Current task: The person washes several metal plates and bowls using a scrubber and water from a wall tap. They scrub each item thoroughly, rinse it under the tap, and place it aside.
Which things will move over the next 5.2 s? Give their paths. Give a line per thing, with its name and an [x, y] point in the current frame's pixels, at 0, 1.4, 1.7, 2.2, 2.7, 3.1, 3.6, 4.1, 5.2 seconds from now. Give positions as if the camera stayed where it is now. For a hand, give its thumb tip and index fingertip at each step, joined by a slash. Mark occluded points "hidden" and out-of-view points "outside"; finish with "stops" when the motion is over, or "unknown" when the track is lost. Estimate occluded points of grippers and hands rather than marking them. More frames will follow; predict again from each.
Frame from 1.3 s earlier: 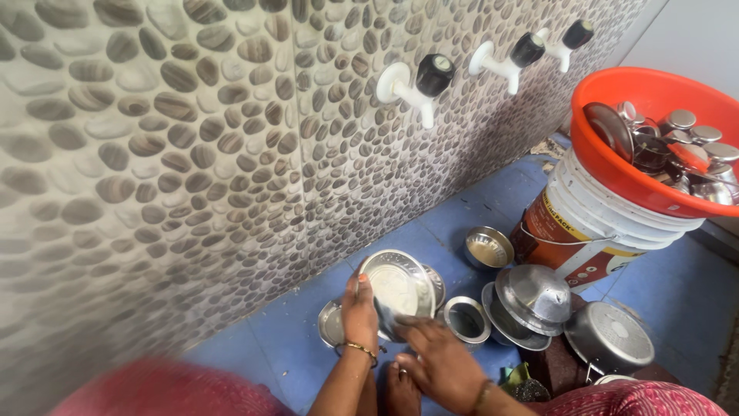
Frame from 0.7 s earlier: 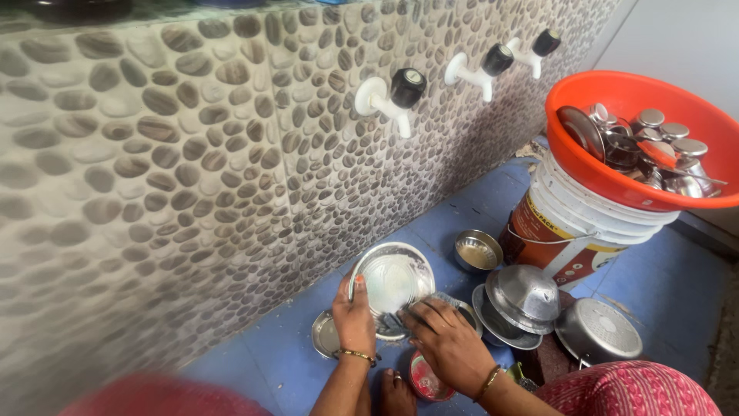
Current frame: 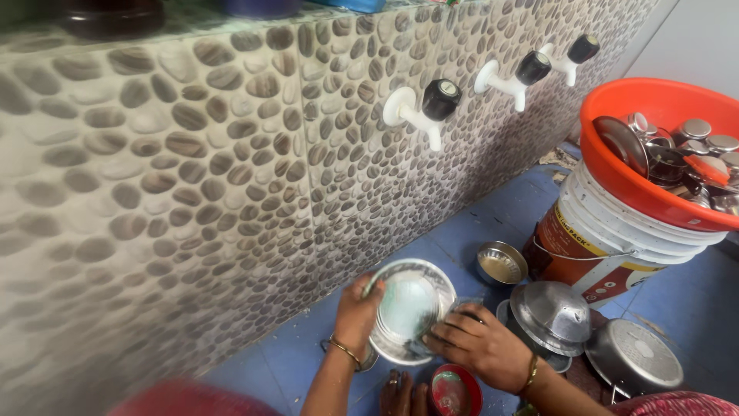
embossed steel plate: [410, 310] [423, 303] [423, 308] [422, 311] [419, 301] [421, 296] [424, 304] [429, 314] [425, 310]
grey-blue scrubber pad: [427, 335] [408, 291] [417, 295] [408, 300] [426, 293] [435, 286] [401, 294] [403, 311] [430, 295]
left hand: [382, 284]/[385, 277] [403, 313]/[408, 267] [401, 320]/[407, 277] [404, 318]/[405, 276] [402, 317]/[402, 272] [399, 309]/[393, 267] [396, 317]/[398, 273] stops
right hand: [454, 354]/[428, 338] [424, 286]/[413, 280] [423, 280]/[423, 278] [406, 292]/[410, 288] [429, 275]/[436, 272] [440, 276]/[438, 268] [416, 280]/[410, 274] [409, 311]/[398, 306] [426, 281]/[428, 277]

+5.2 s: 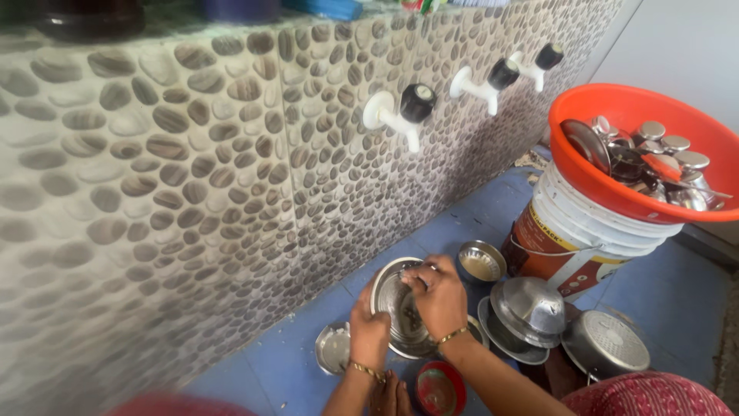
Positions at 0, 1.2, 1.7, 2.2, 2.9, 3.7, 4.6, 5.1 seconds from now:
embossed steel plate: [408, 306] [410, 316] [414, 315] [407, 322] [414, 317] [409, 311] [391, 286] [395, 308]
grey-blue scrubber pad: [412, 291] [399, 306] [392, 306] [400, 312] [424, 300] [407, 306] [473, 307] [382, 325]
left hand: [385, 315]/[384, 274] [394, 325]/[394, 277] [391, 329]/[389, 278] [388, 333]/[390, 284] [397, 320]/[391, 279] [391, 327]/[391, 277] [359, 283]/[357, 268] [363, 293]/[364, 288]
right hand: [408, 278]/[409, 274] [398, 296]/[396, 289] [393, 294]/[392, 291] [401, 290]/[400, 287] [425, 287]/[425, 282] [414, 280]/[408, 275] [472, 288]/[471, 284] [380, 342]/[372, 328]

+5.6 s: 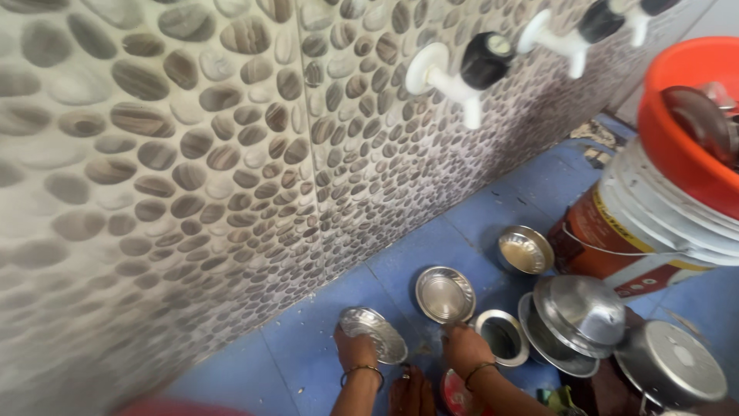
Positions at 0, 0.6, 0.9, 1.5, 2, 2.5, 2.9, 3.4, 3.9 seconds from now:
embossed steel plate: [374, 335] [373, 323] [372, 322] [362, 349] stops
embossed steel plate: [445, 296] [449, 298] [448, 301] [434, 289] [427, 302] [488, 340] [489, 360] [467, 344] [481, 388]
grey-blue scrubber pad: hidden hidden hidden hidden [454, 354] [462, 348] [441, 343] [455, 307] [441, 359]
left hand: [361, 338]/[341, 317] [353, 336]/[325, 338] [360, 327]/[336, 325] [374, 313]/[356, 304] [410, 316]/[400, 284] [456, 356]/[462, 303] [460, 361]/[468, 316] [438, 354]/[434, 310] [453, 355]/[455, 321]
right hand: [445, 337]/[446, 334] [444, 329]/[445, 331] [443, 335]/[444, 337] [444, 294]/[451, 287] [452, 333]/[451, 319] [468, 301]/[467, 279] [448, 293]/[447, 288] [462, 252]/[460, 274] [449, 303]/[450, 306]

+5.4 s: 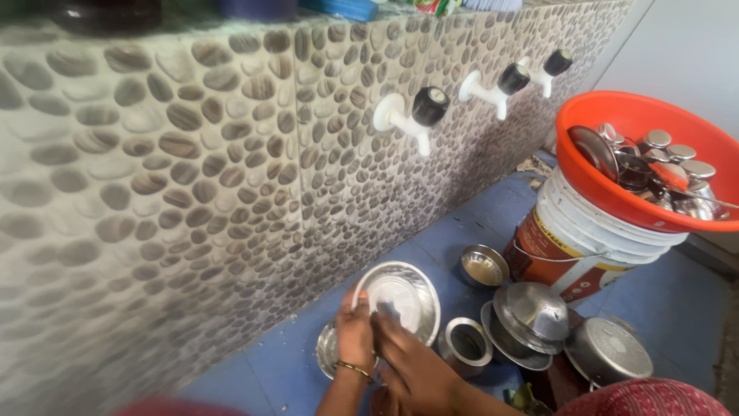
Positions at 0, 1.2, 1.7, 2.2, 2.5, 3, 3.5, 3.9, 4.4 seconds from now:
embossed steel plate: [397, 306] [393, 309] [403, 313] [396, 294] [389, 294] [414, 311] [420, 319] [428, 324] [417, 318]
grey-blue scrubber pad: [387, 314] [420, 330] [419, 327] [406, 316] [406, 299] [404, 299] [411, 303] [411, 295] [398, 316]
left hand: [365, 294]/[367, 283] [379, 318]/[364, 296] [380, 311]/[368, 287] [380, 302]/[366, 278] [362, 295]/[358, 285] [388, 303]/[384, 289] [399, 307]/[391, 288] [400, 310]/[396, 292] [395, 335]/[388, 287]
right hand: [384, 370]/[373, 326] [415, 361]/[408, 343] [429, 358]/[410, 343] [417, 357]/[400, 329] [407, 345]/[390, 320] [416, 332]/[397, 307] [419, 308]/[409, 287] [416, 294]/[415, 283] [399, 318]/[393, 303]

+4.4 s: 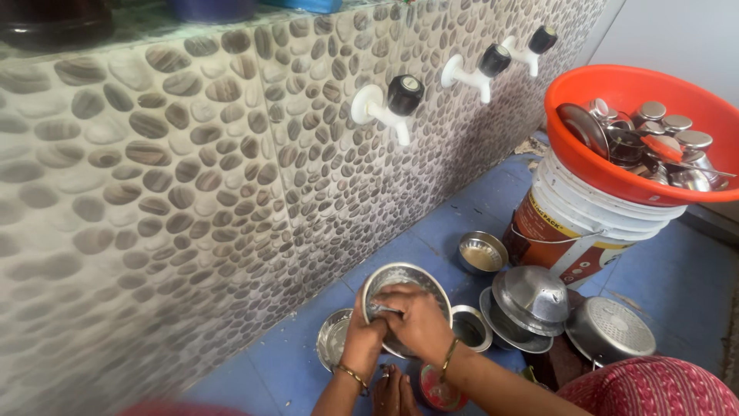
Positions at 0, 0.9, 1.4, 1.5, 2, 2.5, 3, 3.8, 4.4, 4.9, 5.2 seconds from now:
embossed steel plate: [406, 309] [411, 311] [405, 308] [405, 307] [404, 299] [411, 308] [408, 301] [410, 306] [409, 312] [409, 323] [406, 319]
grey-blue scrubber pad: [385, 309] [387, 297] [381, 295] [395, 281] [399, 271] [387, 299] [381, 292] [381, 291] [403, 277] [391, 288] [393, 284]
right hand: [386, 310]/[379, 295] [386, 290]/[394, 277] [379, 292]/[386, 279] [389, 281]/[394, 273] [394, 271]/[400, 260] [383, 288]/[390, 280] [377, 287]/[382, 276] [387, 278]/[380, 263] [396, 275]/[396, 265] [393, 281]/[387, 267] [391, 280]/[385, 266]

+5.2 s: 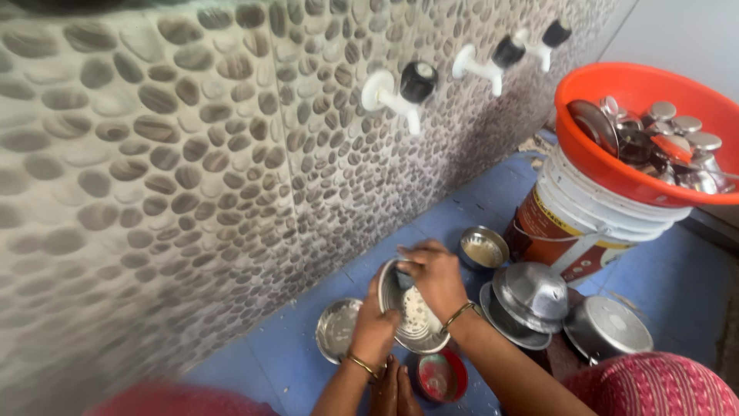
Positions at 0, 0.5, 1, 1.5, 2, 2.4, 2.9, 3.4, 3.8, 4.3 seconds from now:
embossed steel plate: [415, 306] [420, 306] [420, 297] [418, 310] [415, 303] [414, 301] [416, 296] [397, 283] [387, 279] [410, 307]
grey-blue scrubber pad: [403, 272] [388, 292] [417, 264] [397, 287] [411, 271] [411, 269] [392, 282] [407, 283] [400, 270] [405, 291]
left hand: [395, 309]/[389, 269] [393, 309]/[384, 268] [400, 314]/[389, 266] [401, 311]/[394, 266] [398, 317]/[387, 262] [399, 314]/[389, 268] [396, 310]/[385, 261] [385, 287]/[373, 254] [361, 271]/[359, 256] [385, 270]/[394, 272]
right hand: [401, 268]/[395, 254] [390, 277]/[385, 265] [408, 257]/[413, 244] [399, 280]/[397, 266] [406, 264]/[401, 251] [412, 260]/[407, 249] [400, 261]/[402, 253] [413, 289]/[412, 277] [412, 281]/[399, 265] [402, 296]/[411, 301]

